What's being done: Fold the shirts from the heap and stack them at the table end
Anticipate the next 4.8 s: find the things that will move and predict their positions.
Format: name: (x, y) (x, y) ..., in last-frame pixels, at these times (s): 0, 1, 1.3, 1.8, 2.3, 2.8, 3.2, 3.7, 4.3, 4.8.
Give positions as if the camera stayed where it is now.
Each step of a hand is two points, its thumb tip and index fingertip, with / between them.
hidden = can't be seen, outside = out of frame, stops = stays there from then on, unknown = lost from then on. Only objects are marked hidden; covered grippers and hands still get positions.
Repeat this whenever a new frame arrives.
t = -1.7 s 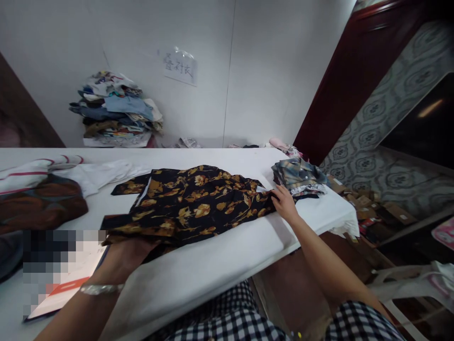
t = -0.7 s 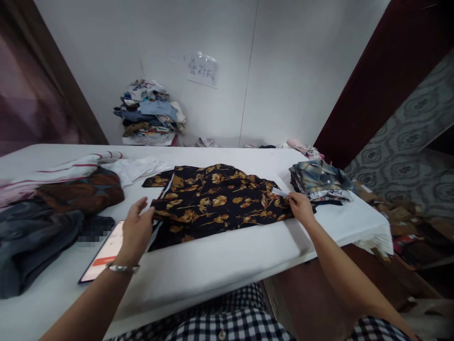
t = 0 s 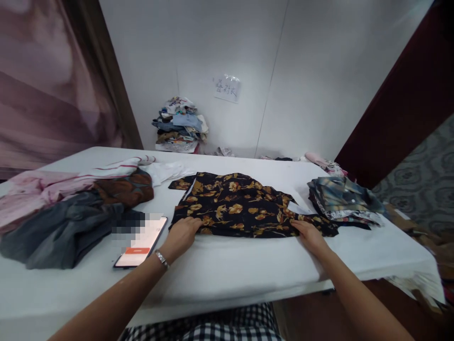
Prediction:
black shirt with gold floral print: (236, 207) (231, 217) (227, 217) (226, 208) (227, 214) (234, 217) (232, 213) (231, 215) (233, 220) (232, 220)
left hand: (191, 231)/(205, 226) (184, 183)/(182, 180) (188, 165)/(186, 166) (225, 110)/(224, 105) (245, 135)/(248, 128) (218, 190)/(216, 190) (204, 166)/(201, 169) (202, 181)/(200, 182) (202, 188)/(200, 190) (202, 188)/(200, 190)
right hand: (301, 233)/(288, 225) (254, 232)/(249, 219) (254, 232)/(249, 218) (258, 220)/(254, 209) (257, 146)/(254, 145) (302, 142)/(301, 138) (301, 143)/(298, 140) (296, 143)/(293, 141) (274, 193)/(273, 192) (272, 213)/(268, 214)

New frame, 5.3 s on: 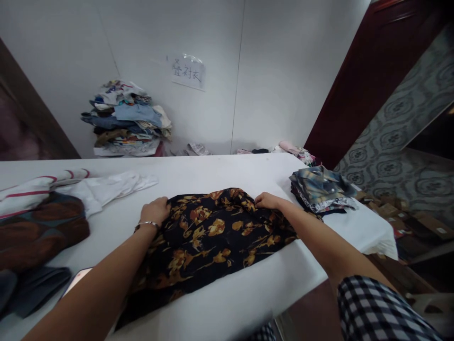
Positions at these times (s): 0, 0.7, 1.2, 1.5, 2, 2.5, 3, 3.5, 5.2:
black shirt with gold floral print: (213, 237) (218, 233) (214, 232) (215, 235) (219, 241) (224, 238) (224, 243) (224, 237) (220, 238)
left hand: (169, 204)/(167, 205) (169, 204)/(168, 205) (166, 198)/(167, 198) (165, 197)/(167, 197) (154, 212)/(167, 210) unknown
right hand: (257, 207)/(253, 208) (275, 186)/(272, 185) (229, 214)/(223, 211) (252, 168)/(246, 170) (318, 173)/(315, 175) (317, 199)/(311, 195) (243, 185)/(235, 170) (257, 220)/(254, 214) (273, 199)/(274, 193)

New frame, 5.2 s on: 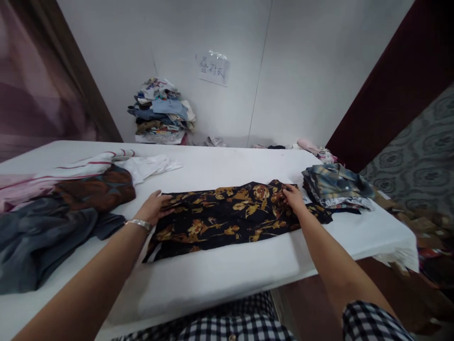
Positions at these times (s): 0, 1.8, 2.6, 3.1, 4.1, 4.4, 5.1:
black shirt with gold floral print: (231, 216) (231, 215) (228, 214) (234, 215) (258, 212) stops
left hand: (174, 199)/(168, 188) (188, 205)/(178, 204) (177, 197)/(174, 201) unknown
right hand: (283, 189)/(285, 185) (283, 189)/(283, 181) (265, 200)/(267, 191) (267, 203)/(268, 196) (267, 202)/(267, 196) (267, 202)/(267, 195) (244, 200)/(242, 190)

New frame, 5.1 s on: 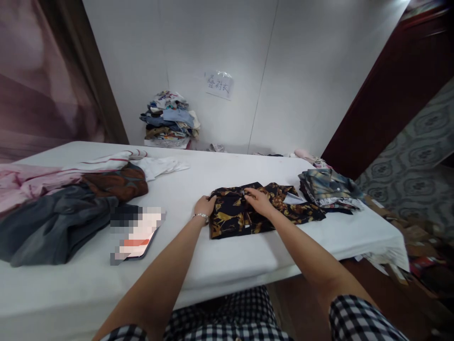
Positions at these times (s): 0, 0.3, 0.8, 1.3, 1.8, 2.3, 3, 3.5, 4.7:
black shirt with gold floral print: (259, 208) (260, 208) (258, 209) (261, 205) (257, 207) (240, 212) (247, 210) stops
left hand: (215, 195)/(212, 199) (215, 195)/(211, 198) (219, 199)/(213, 198) (221, 201)/(213, 196) (219, 205)/(214, 197) (206, 186)/(201, 176) (223, 188)/(220, 184) (224, 207)/(220, 199) (243, 191)/(236, 186)
right hand: (246, 196)/(244, 188) (232, 205)/(233, 197) (226, 191)/(226, 195) (226, 188)/(225, 190) (228, 203)/(231, 194) (205, 199)/(201, 193) (256, 203)/(251, 199) (256, 217)/(254, 202) (268, 225)/(265, 228)

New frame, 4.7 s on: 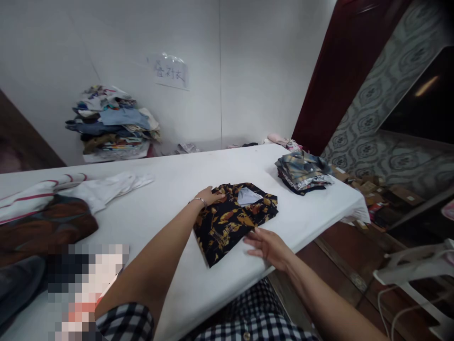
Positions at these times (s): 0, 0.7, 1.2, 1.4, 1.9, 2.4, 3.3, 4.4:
black shirt with gold floral print: (233, 218) (219, 174) (217, 241) (217, 242) (218, 242) (217, 245) (216, 228) (216, 231)
left hand: (223, 195)/(215, 190) (197, 164)/(196, 160) (188, 272)/(191, 269) (181, 263)/(188, 253) (198, 224)/(194, 229) (188, 245)/(180, 242) unknown
right hand: (255, 228)/(253, 231) (242, 174)/(243, 167) (248, 252)/(239, 249) (254, 246)/(245, 237) (238, 216)/(237, 201) (244, 229)/(245, 211) (235, 210)/(240, 194) (226, 233)/(227, 221)

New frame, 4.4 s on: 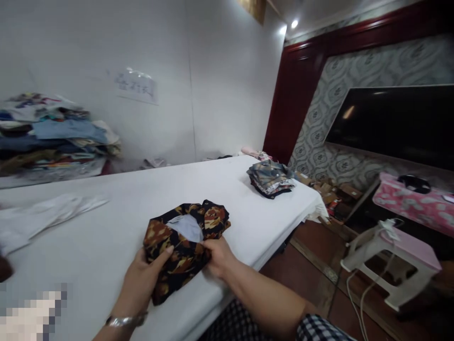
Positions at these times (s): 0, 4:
left hand: (172, 244)/(163, 242) (175, 198)/(175, 203)
right hand: (197, 246)/(198, 233) (178, 246)/(172, 243)

